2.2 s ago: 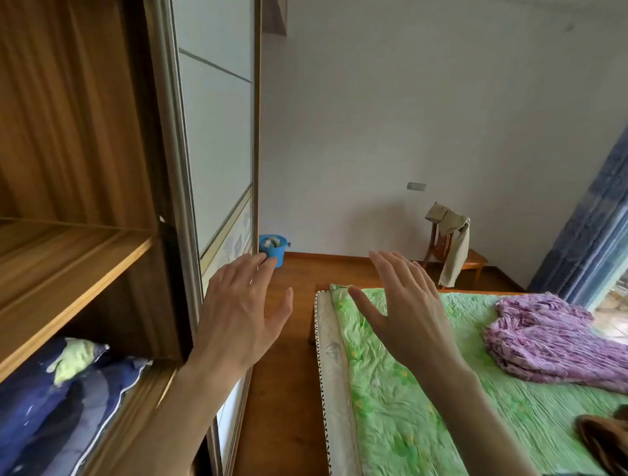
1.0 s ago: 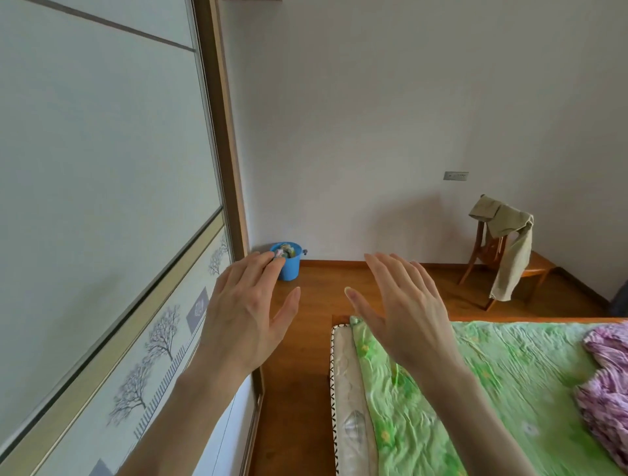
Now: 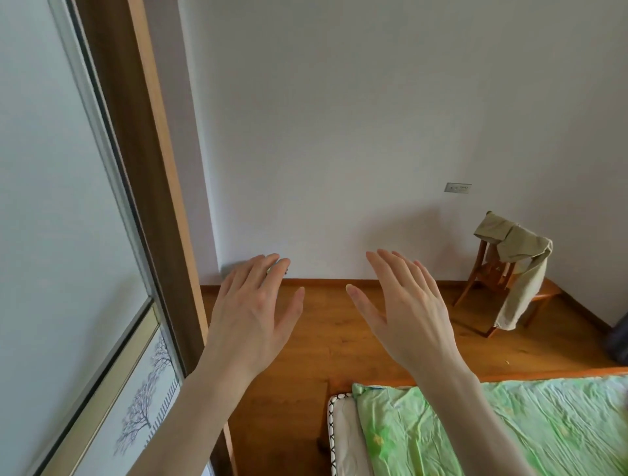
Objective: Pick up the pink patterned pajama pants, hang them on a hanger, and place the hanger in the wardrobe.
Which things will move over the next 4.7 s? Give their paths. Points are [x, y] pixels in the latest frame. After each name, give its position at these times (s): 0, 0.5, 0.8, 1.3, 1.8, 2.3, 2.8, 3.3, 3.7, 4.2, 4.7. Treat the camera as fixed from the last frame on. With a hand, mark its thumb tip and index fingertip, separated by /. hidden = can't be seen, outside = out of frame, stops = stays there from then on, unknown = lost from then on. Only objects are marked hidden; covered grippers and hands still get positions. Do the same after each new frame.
left hand: [301, 290]/[285, 267] [319, 222]/[311, 212] [329, 198]/[322, 190] [351, 177]/[348, 172] [367, 158]/[368, 158] [420, 170]/[424, 168] [490, 175]/[495, 175] [535, 178]/[541, 179] [581, 181]/[586, 182] outside outside
right hand: [353, 286]/[372, 256] [353, 226]/[369, 211] [361, 203]/[375, 194] [372, 182]/[388, 175] [383, 166]/[399, 163] [435, 178]/[456, 177] [507, 183]/[530, 183] [555, 183]/[579, 185] [603, 184]/[627, 184] outside outside

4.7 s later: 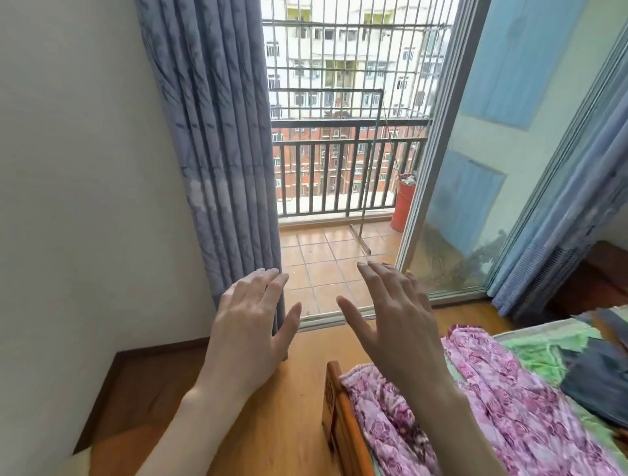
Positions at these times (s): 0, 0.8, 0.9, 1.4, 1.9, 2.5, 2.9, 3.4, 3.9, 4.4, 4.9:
left hand: [299, 302]/[285, 275] [310, 188]/[305, 180] [312, 178]/[309, 170] [348, 165]/[349, 159] [404, 163]/[407, 158] [484, 180]/[494, 176] [552, 203]/[567, 202] [610, 249]/outside outside outside outside
right hand: [344, 298]/[362, 265] [336, 186]/[351, 175] [334, 176]/[349, 166] [369, 168]/[388, 164] [418, 171]/[437, 173] [494, 197]/[522, 205] [561, 218]/[589, 234] [590, 251]/[613, 281] [626, 330]/outside outside outside

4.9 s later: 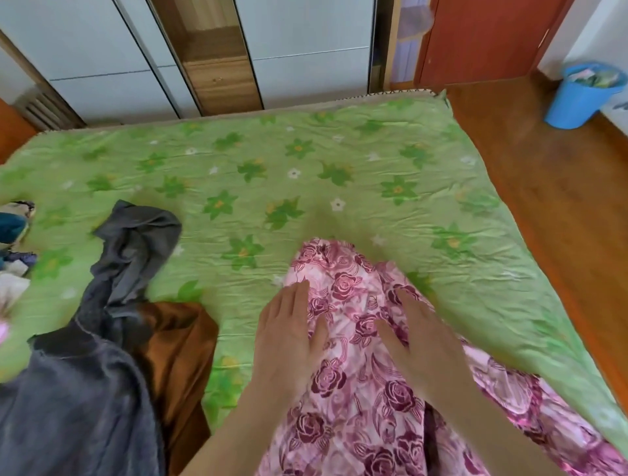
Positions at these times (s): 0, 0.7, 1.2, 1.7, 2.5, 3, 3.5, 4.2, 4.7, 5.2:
pink rose-patterned pajama pants: [348, 378] [343, 354] [341, 427] outside hidden hidden hidden hidden hidden hidden
left hand: [323, 312]/[304, 286] [315, 286]/[294, 263] [317, 292]/[295, 280] unknown
right hand: [377, 316]/[398, 283] [352, 284]/[356, 277] [361, 339]/[362, 311] [454, 469]/[419, 432] unknown

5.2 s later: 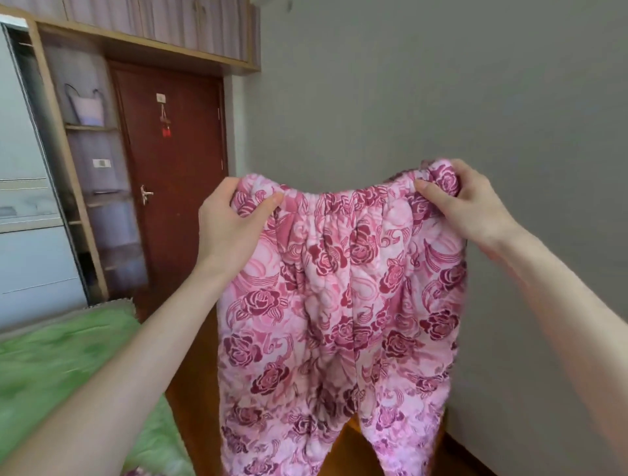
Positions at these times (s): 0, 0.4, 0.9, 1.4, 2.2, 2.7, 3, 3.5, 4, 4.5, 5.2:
pink rose-patterned pajama pants: [339, 334] [340, 297] [314, 257] [289, 232] [224, 213] [191, 202] [181, 195] [171, 181] [146, 178] [115, 174] [83, 168]
left hand: [277, 194]/[264, 192] [294, 206]/[286, 198] [266, 189]/[255, 186] [243, 183]/[233, 180] [186, 182]/[176, 175] [158, 172]/[148, 169] [149, 165]/[140, 162] [137, 155]/[129, 154] [115, 156]/[107, 155] [81, 151]/[76, 152] [45, 146]/[35, 146]
right hand: [417, 180]/[423, 171] [387, 205]/[386, 202] [342, 185]/[342, 182] [304, 180]/[300, 174] [234, 171]/[233, 168] [206, 164]/[207, 162] [194, 160]/[195, 156] [178, 151]/[177, 148] [152, 151]/[151, 148] [121, 149]/[119, 148] [82, 148]/[79, 147]

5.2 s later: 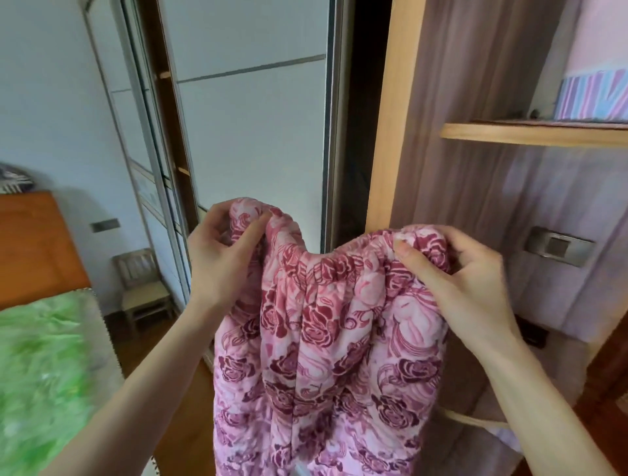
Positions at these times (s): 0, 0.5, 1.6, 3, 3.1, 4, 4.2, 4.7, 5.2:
pink rose-patterned pajama pants: [329, 358] [312, 310] [241, 215] [227, 187] [225, 185] [236, 170] [243, 165] [260, 140] [284, 113]
white sliding wardrobe door: [255, 157] [255, 157] [255, 157] [157, 86] [157, 86] [153, 94] [162, 91] [160, 53] [160, 53]
left hand: [261, 212]/[250, 205] [259, 176]/[242, 168] [257, 155]/[252, 139] [235, 129]/[231, 116] [233, 129]/[228, 116] [247, 123]/[246, 113] [254, 118]/[255, 109] [257, 69]/[258, 65] [277, 37]/[277, 36]
right hand: [403, 246]/[407, 232] [368, 218]/[384, 205] [293, 116]/[332, 73] [255, 51]/[261, 35] [247, 51]/[254, 36] [197, 57]/[211, 55] [200, 55]/[211, 57] [248, 7]/[252, 6] outside

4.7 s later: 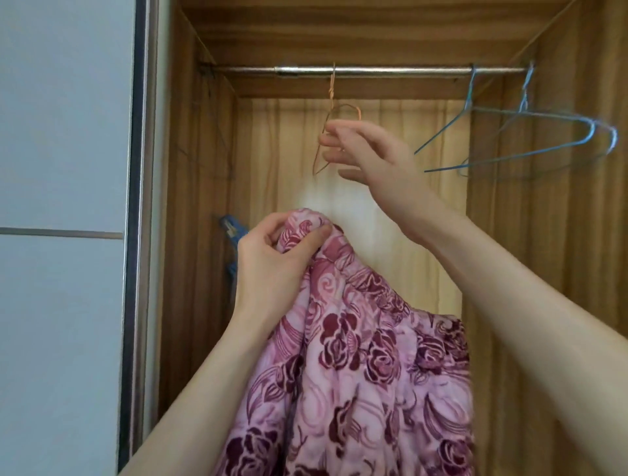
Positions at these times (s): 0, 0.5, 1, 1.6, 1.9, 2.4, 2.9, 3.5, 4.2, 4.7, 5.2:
pink rose-patterned pajama pants: [353, 368] [339, 294] [336, 291] [314, 297] [310, 312] [310, 358] [306, 363] [305, 374] [304, 379] [329, 394] [351, 405]
orange wire hanger: [335, 118] [334, 128] [331, 134] [343, 149] [357, 176] [422, 185] [407, 243] [397, 188] [346, 242] [396, 283] [414, 300]
left hand: [324, 228]/[312, 220] [323, 180]/[308, 177] [320, 185]/[308, 180] [306, 199]/[297, 192] [301, 207]/[293, 199] [288, 245]/[289, 237] [292, 246]/[295, 238] [278, 249]/[287, 244] [271, 249]/[278, 244] [257, 251]/[257, 245] [269, 260]/[269, 251]
right hand: [343, 133]/[327, 131] [333, 106]/[346, 102] [349, 127]/[351, 134] [340, 159]/[348, 167] [352, 171]/[353, 183] [388, 157]/[374, 196] [400, 193]/[416, 230] [439, 171]/[434, 196] [377, 230]/[394, 256] [402, 271]/[430, 300] [371, 302]/[411, 318]

